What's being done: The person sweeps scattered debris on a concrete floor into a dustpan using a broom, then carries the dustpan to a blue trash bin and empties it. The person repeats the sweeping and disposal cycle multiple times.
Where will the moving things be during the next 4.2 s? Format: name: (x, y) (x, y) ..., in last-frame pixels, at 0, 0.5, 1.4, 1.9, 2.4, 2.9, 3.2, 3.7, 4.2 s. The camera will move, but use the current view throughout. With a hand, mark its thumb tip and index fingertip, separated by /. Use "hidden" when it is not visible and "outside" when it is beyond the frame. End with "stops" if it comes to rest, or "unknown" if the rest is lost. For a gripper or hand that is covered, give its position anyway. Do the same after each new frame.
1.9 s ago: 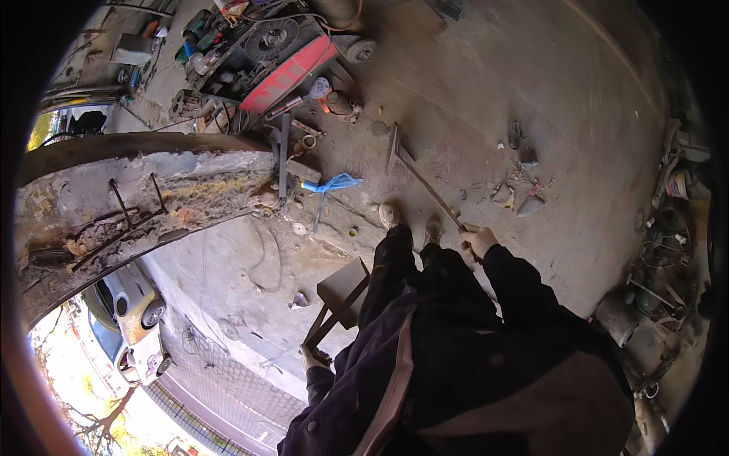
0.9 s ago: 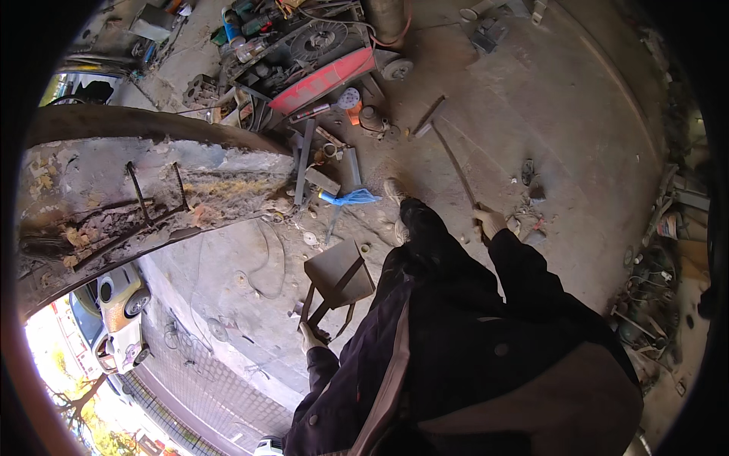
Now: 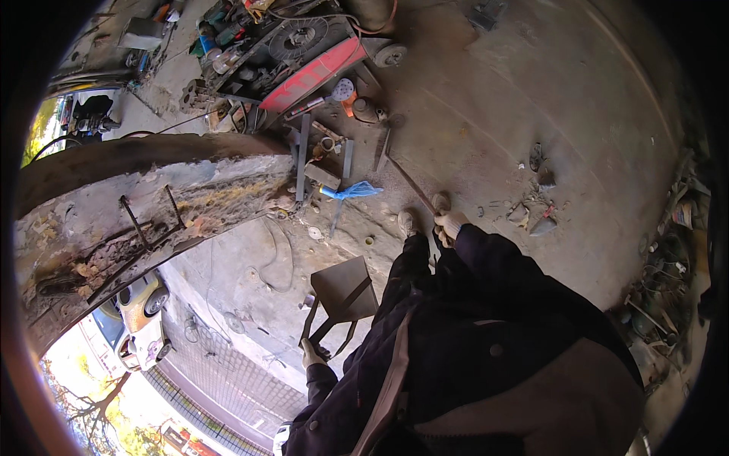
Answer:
long-handled broom: (412, 186) (441, 216) (506, 224) (532, 218) (553, 190) (560, 243) (555, 257) (590, 255) (545, 278)
metal dustpan: (343, 293) (350, 281) (346, 272) (380, 268) (401, 253) (412, 238) (424, 222) (452, 176) (514, 123)
beige paper scrap: (518, 214) (518, 214) (518, 214) (518, 214) (518, 214) (518, 214) (518, 214) (606, 230) (561, 202)
left hand: (301, 338)/(315, 344) (304, 316)/(318, 324) (303, 305)/(316, 315) (320, 289)/(326, 303) (338, 269)/(341, 284) (349, 248)/(348, 265) (363, 223)/(360, 244) (410, 146)/(394, 165) (501, 75)/(486, 91)
right hand: (434, 216)/(435, 221) (468, 252)/(464, 250) (512, 265)/(509, 264) (534, 258)/(530, 257) (551, 226)/(546, 227) (552, 292)/(547, 288) (555, 290)/(552, 285) (577, 298)/(575, 292) (522, 287)/(519, 290)

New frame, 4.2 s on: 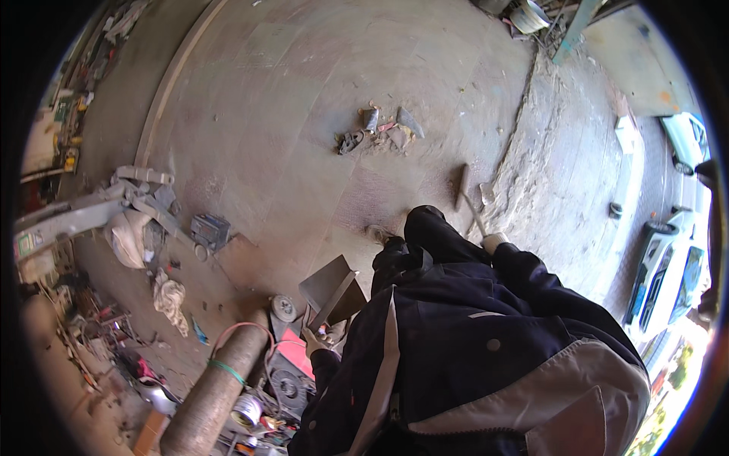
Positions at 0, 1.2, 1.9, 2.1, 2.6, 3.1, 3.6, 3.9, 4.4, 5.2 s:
long-handled broom: (473, 210) (435, 83) (398, 61) (381, 57) (421, 114) (391, 154) (346, 158) (361, 147) (358, 142) (328, 109)
metal dustpan: (333, 293) (284, 166) (283, 143) (287, 144) (294, 151) (315, 141) (322, 148) (313, 148) (297, 159) (287, 167)
black crumpled scrap: (350, 141) (350, 141) (350, 141) (350, 141) (350, 141) (350, 141) (318, 172) hidden hidden hidden
grey triangular scrap: (409, 122) (409, 122) (409, 122) (409, 122) (409, 122) (373, 123) (321, 137) stops
beige paper scrap: (396, 138) (396, 138) (396, 138) (396, 138) (396, 138) (379, 134) hidden hidden hidden hidden
left hand: (300, 327)/(318, 331) (259, 177)/(259, 193) (271, 160)/(264, 176) (273, 166)/(266, 182) (288, 160)/(284, 169) (306, 150)/(302, 156) (311, 152)/(305, 160) (299, 157)/(294, 167) (282, 166)/(278, 177) (273, 180)/(273, 194)
right hand: (483, 249)/(485, 249) (447, 122)/(449, 122) (426, 96)/(424, 90) (402, 88)/(403, 85) (447, 172)/(450, 158) (397, 212)/(405, 199) (380, 205)/(381, 193) (413, 192)/(411, 179) (375, 193)/(377, 178) (356, 147)/(356, 134)

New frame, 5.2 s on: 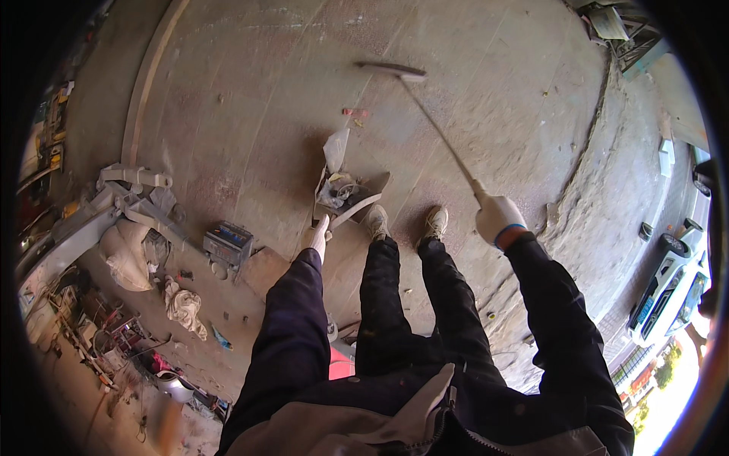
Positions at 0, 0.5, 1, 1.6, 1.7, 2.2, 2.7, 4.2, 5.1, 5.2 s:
long-handled broom: (437, 130) (469, 224) (524, 238) (609, 272) (598, 274) (557, 291) (531, 309) (480, 446) (547, 417) (550, 415)
metal dustpan: (345, 194) (354, 182) (423, 170) (490, 181) (502, 189) (520, 201) (522, 207) (562, 335) (605, 353) (602, 356)
grey triangular scrap: (336, 148) (352, 172) hidden hidden hidden hidden hidden hidden hidden hidden
worn beige sanding disc: (551, 214) (551, 214) (551, 214) (551, 214) (607, 232) (524, 202) (526, 210) (577, 329) (607, 352) (604, 355)
left hand: (326, 216)/(325, 233) (333, 204)/(329, 219) (398, 189)/(382, 196) (470, 191)/(455, 191) (485, 195)/(470, 194) (511, 194)/(500, 192) (509, 203)/(496, 200) (604, 322)/(587, 321) (622, 343)/(620, 339) (618, 348)/(616, 344)
right hand: (486, 215)/(482, 187) (531, 315)/(529, 289) (519, 321)/(522, 306) (585, 319)/(586, 310) (579, 317)/(578, 309) (540, 366)/(539, 355) (503, 365)/(508, 350) outside/(448, 452) (535, 429)/(530, 425) (539, 425)/(534, 422)

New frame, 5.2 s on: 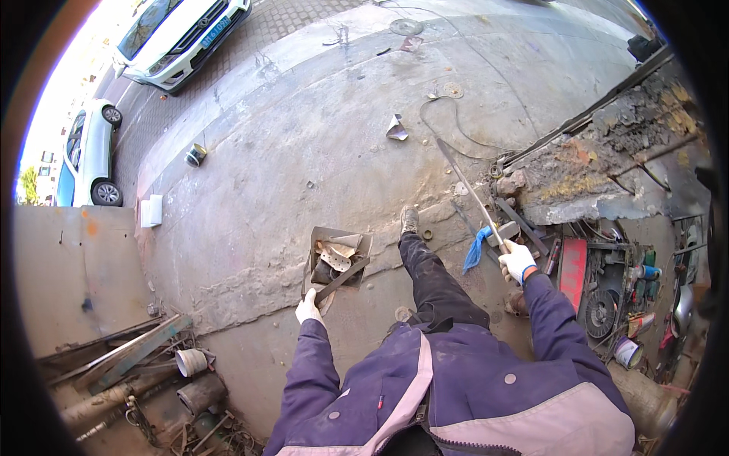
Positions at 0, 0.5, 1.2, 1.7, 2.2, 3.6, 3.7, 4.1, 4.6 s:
long-handled broom: (474, 195) (426, 92) (387, 124) (465, 56) (447, 39) outside outside outside outside
metal dustpan: (338, 258) (358, 150) (357, 137) (344, 91) (357, 39) (340, 24) (345, 21) (329, 31) (327, 33)
worn beige sanding disc: (335, 259) (359, 167) hidden hidden hidden hidden hidden hidden hidden
crumpled white paper: (396, 129) (396, 129) (371, 110) (339, 89) (351, 38) (335, 23) (340, 20) (324, 31) (322, 34)
dark red sandpaper sheet: (411, 44) (411, 44) (411, 44) (411, 44) (411, 44) outside outside outside (354, 1)
short black rubber strip: (384, 51) (384, 51) (384, 51) (384, 51) (384, 51) (384, 51) (384, 51) (384, 51) (352, 65)
left hand: (311, 290)/(314, 294) (344, 166)/(344, 175) (342, 148)/(342, 156) (308, 104)/(308, 107) (318, 42)/(318, 46) (313, 25)/(314, 27) (319, 21)/(319, 24) (301, 35)/(302, 39) (305, 39)/(305, 43)
right hand: (502, 260)/(504, 240) (452, 123)/(453, 117) (436, 137)/(431, 135) (492, 78)/(493, 80) (450, 49)/(452, 55) (433, 4)/(435, 8) outside/(444, 3) outside outside

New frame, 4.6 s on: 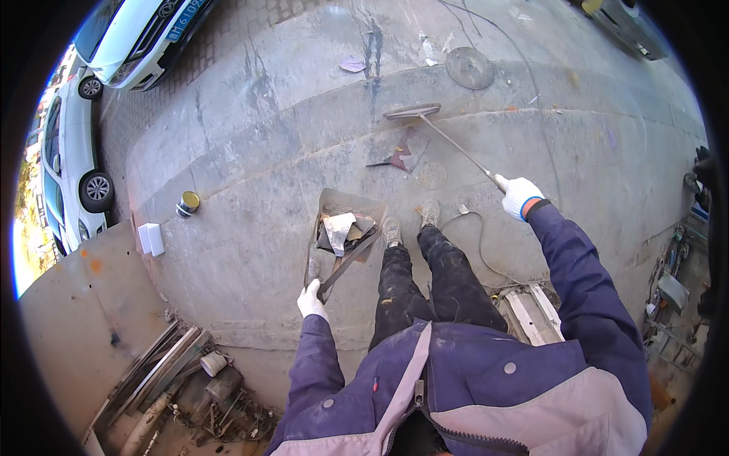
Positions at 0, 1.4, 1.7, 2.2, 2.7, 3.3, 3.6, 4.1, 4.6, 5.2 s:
long-handled broom: (454, 144) (455, 200) (509, 198) (486, 191) (512, 206) (467, 174) (420, 229) (449, 239) (401, 254) (362, 288)
metal dustpan: (346, 231) (337, 242) (337, 248) (350, 245) (351, 239) (352, 259) (337, 268) (318, 264) (337, 239) (328, 244)
crumpled white paper: (338, 231) (330, 241) (330, 248) (343, 245) (344, 238) (347, 258) (332, 267) (317, 266) (333, 236) (329, 261)
dark red sandpaper sheet: (407, 150) (410, 149) (425, 144) (441, 139) (524, 124) stops
round perforated sanding disc: (432, 174) (432, 174) (432, 174) (432, 174) (432, 174) (432, 174) (399, 202) (382, 217) (376, 214) (338, 240)
left hand: (314, 281)/(314, 279) (311, 272)/(310, 273) (315, 278)/(315, 279) (321, 277)/(321, 278) (326, 275)/(326, 276) (327, 293)/(327, 293) (317, 300)/(317, 299) (312, 286)/(311, 287) (322, 255)/(321, 256) (317, 262)/(317, 263)
right hand: (508, 195)/(499, 180) (483, 256)/(483, 238) (506, 260)/(514, 241) (515, 260)/(514, 238) (510, 260)/(516, 246) (487, 238)/(488, 220) (465, 273)/(460, 255) (453, 282)/(464, 267) (410, 313)/(420, 294) (405, 338)/(402, 315)

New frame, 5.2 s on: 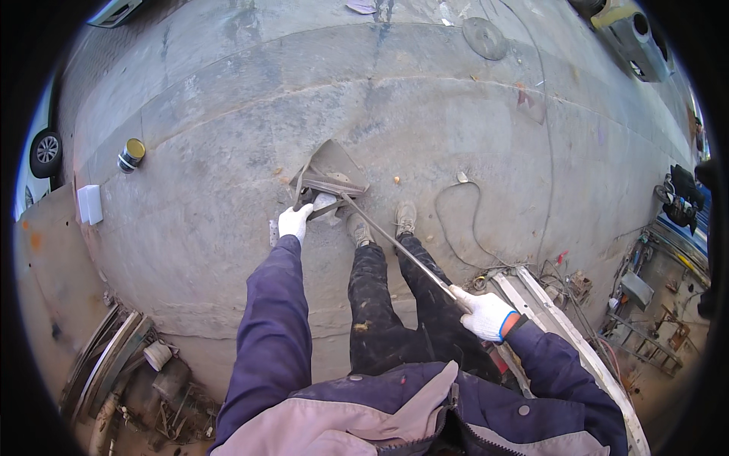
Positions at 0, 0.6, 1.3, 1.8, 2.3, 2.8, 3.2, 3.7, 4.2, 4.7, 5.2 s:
long-handled broom: (395, 242) (456, 255) outside outside (99, 32) hidden hidden hidden hidden hidden hidden
metal dustpan: (328, 180) (271, 235) (123, 244) (73, 210) (40, 176) hidden hidden hidden hidden hidden hidden
crumpled white paper: (326, 205) (300, 265) (149, 242) (83, 189) (45, 162) hidden hidden hidden hidden hidden hidden
round perforated sanding disc: (354, 172) (295, 203) (126, 216) (82, 187) (48, 162) hidden hidden hidden hidden hidden hidden
left hand: (309, 205)/(306, 208) (246, 289)/(251, 285) (107, 313)/(116, 310) (67, 263)/(73, 262) (33, 221)/(36, 219) unknown
right hand: (468, 317)/(458, 283) (565, 383)/(560, 331) (452, 53)/(456, 43) outside (105, 21)/(108, 20) unknown

